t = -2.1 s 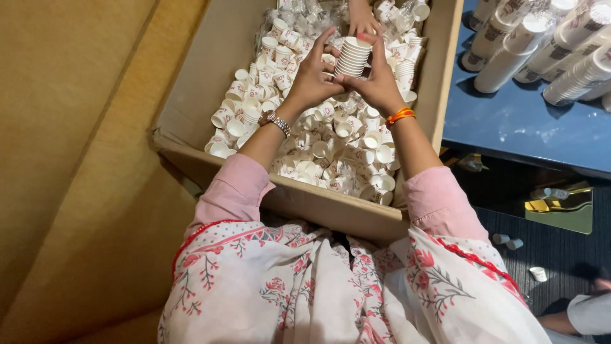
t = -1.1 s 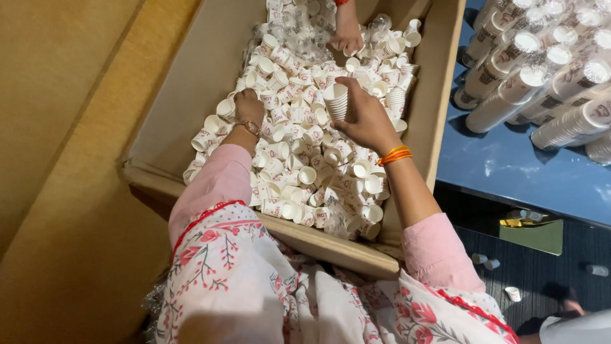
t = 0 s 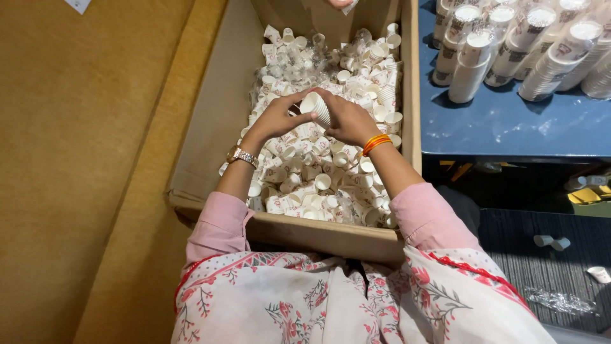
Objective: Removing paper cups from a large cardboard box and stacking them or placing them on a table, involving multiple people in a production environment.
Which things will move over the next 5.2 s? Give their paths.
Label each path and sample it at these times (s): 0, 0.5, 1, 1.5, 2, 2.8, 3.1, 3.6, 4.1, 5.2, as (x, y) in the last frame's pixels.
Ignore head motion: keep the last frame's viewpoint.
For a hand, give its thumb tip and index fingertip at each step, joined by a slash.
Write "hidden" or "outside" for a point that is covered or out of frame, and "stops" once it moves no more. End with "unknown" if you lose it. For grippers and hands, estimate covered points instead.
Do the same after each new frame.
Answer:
tall stack of paper cups: (317, 110) (328, 96) (328, 91) (335, 103) (339, 106) (344, 84) (363, 68) (348, 83) (321, 75) (326, 60)
white paper cup: hidden hidden hidden (322, 85) (332, 93) hidden hidden hidden hidden hidden
few nested paper cups: hidden hidden hidden hidden hidden (333, 121) (346, 102) (341, 104) hidden hidden
left hand: (315, 117)/(314, 90) (307, 139)/(301, 126) (313, 140)/(316, 132) (324, 91)/(318, 70) (330, 88)/(338, 95) (337, 133)/(325, 127) (351, 118)/(335, 93) (350, 118)/(335, 76) (342, 105)/(302, 65) (336, 92)/(307, 50)
right hand: (327, 135)/(318, 89) (330, 123)/(331, 66) (330, 118)/(328, 62) (346, 131)/(333, 81) (342, 133)/(337, 83) (340, 112)/(349, 55) (344, 89)/(384, 37) (342, 90)/(362, 51) (357, 117)/(354, 108) (377, 110)/(383, 85)

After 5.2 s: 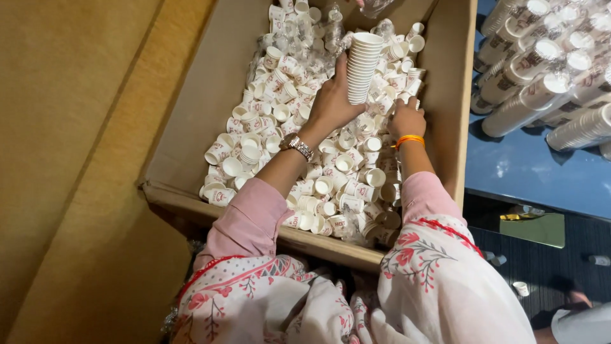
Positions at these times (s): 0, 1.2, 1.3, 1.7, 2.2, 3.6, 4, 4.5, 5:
tall stack of paper cups: (362, 68) (372, 98) (373, 105) (384, 96) (364, 76) (545, 151) (555, 156) (549, 161) (549, 161)
few nested paper cups: (405, 101) (404, 85) (401, 97) hidden hidden hidden hidden hidden hidden
left hand: (363, 106)/(343, 50) (345, 132)/(362, 87) (348, 134)/(362, 95) (366, 128)/(368, 90) (354, 74)/(335, 51) (370, 102)/(369, 87) (373, 104)/(371, 95) (373, 108)/(371, 100) (352, 160)/(355, 134)
right hand: (389, 126)/(399, 100) (409, 85)/(404, 88) (400, 92)/(397, 97) (409, 89)/(420, 80) (406, 101)/(421, 73) (519, 167)/(550, 150) (578, 143)/outside (577, 127)/outside (430, 164)/(436, 155)

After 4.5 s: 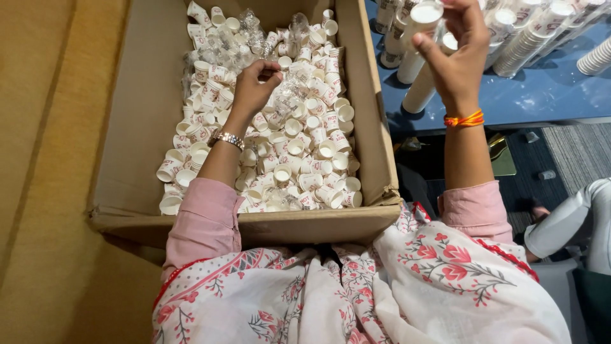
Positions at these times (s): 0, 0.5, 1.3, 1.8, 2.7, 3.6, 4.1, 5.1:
tall stack of paper cups: (426, 80) (426, 80) (421, 68) (425, 67) (426, 76) stops
clear plastic sleeve: hidden hidden (299, 28) (301, 40) (308, 37) (354, 33) (412, 104) (465, 192)
white paper cup: hidden (456, 43) (435, 43) (438, 44) (398, 66) hidden hidden hidden
left hand: (281, 76)/(278, 70) (291, 135)/(288, 112) (289, 70)/(285, 65) (297, 73)/(293, 67) (305, 72)/(302, 66) (308, 70)/(307, 57) (350, 115)/(341, 107) (427, 181)/(451, 186)
right hand: (418, 30)/(445, 3) (338, 107)/(341, 98) (432, 42)/(480, 7) (428, 26)/outside (413, 49)/(441, 9) (463, 33)/(475, 19) (469, 97)/(474, 89) (524, 208)/(522, 204)

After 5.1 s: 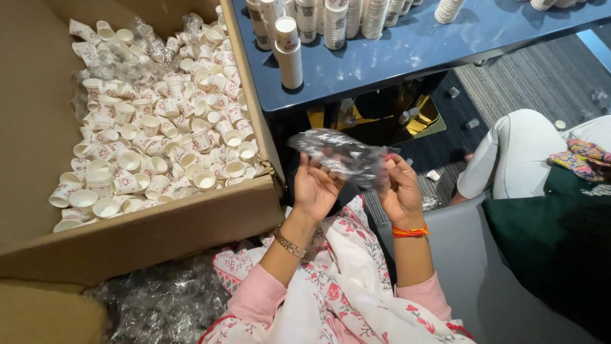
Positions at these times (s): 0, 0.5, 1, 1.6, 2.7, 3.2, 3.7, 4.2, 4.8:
tall stack of paper cups: (289, 55) (289, 55) (289, 55) (289, 55) (289, 55) (305, 69) (370, 111) (140, 119) (149, 115)
clear plastic sleeve: (342, 158) (359, 214) (373, 222) (372, 191) (271, 43) (305, 66) (377, 115) (145, 123) (155, 117)
left hand: (304, 153)/(326, 154) (354, 179)/(354, 171) (330, 167)/(330, 173) (317, 153)/(321, 158) (258, 63)/(266, 69) (287, 82)/(285, 86) (289, 59)/(299, 75) (105, 46)/(115, 55) (153, 89)/(152, 98)
right hand: (394, 162)/(392, 158) (353, 178)/(352, 172) (361, 170)/(358, 169) (349, 170)/(344, 161) (294, 57)/(294, 60) (316, 82)/(316, 80) (305, 96)/(308, 79) (125, 57)/(125, 57) (169, 94)/(166, 91)

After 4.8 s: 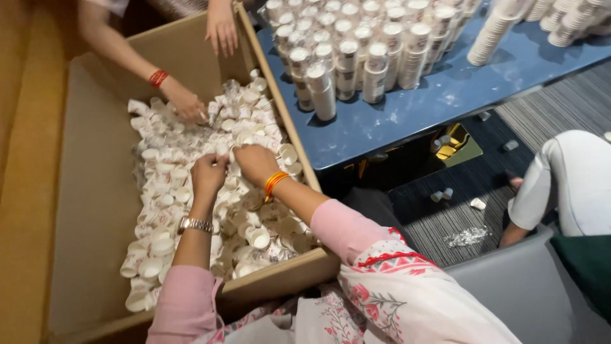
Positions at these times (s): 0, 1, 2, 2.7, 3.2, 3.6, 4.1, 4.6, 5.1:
tall stack of paper cups: (230, 180) (242, 184) (248, 183) (254, 180) (248, 186) (242, 179) (252, 178) (262, 173) (233, 145)
clear plastic sleeve: (230, 180) (249, 179) (253, 179) (259, 177) (251, 183) (245, 177) (254, 176) (264, 171) (233, 144)
left hand: (227, 155)/(225, 163) (229, 158)/(236, 152) (237, 157)/(230, 148) (233, 161)/(231, 154) (223, 159)/(228, 155) (230, 162)/(226, 159) (233, 154)/(229, 158) (245, 155)/(243, 150) (198, 145)/(199, 142)
right hand: (242, 158)/(239, 155) (246, 155)/(247, 154) (248, 149)/(246, 148) (246, 155)/(249, 151) (252, 153)/(250, 151) (248, 158)/(250, 155) (249, 157)/(256, 159) (244, 153)/(247, 154) (241, 157)/(250, 129)

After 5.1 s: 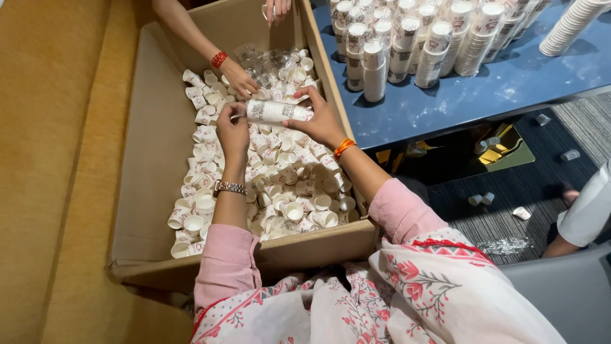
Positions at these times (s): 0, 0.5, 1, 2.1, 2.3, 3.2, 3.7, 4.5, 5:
tall stack of paper cups: (277, 113) (320, 101) (418, 73) (432, 75) stops
clear plastic sleeve: (277, 113) (320, 101) (418, 73) (432, 75) stops
short stack of paper cups: hidden hidden hidden hidden hidden (238, 138) (259, 146) (238, 131) (254, 129)
few nested printed paper cups: hidden hidden hidden hidden hidden hidden hidden (265, 126) (263, 112)
left hand: (243, 111)/(244, 108) (280, 114)/(292, 115) (302, 123)/(301, 111) (261, 135)/(256, 129) (255, 140)/(252, 133) (248, 132)/(241, 129) (272, 148)/(255, 135) (239, 128)/(234, 134) (263, 132)/(252, 125)
right hand: (284, 126)/(295, 99) (307, 109)/(332, 79) (399, 91)/(431, 70) (295, 136)/(283, 123) (299, 152)/(288, 137) (248, 139)/(240, 128) (252, 121)/(266, 131) (267, 121)/(263, 118) (259, 115)/(256, 114)

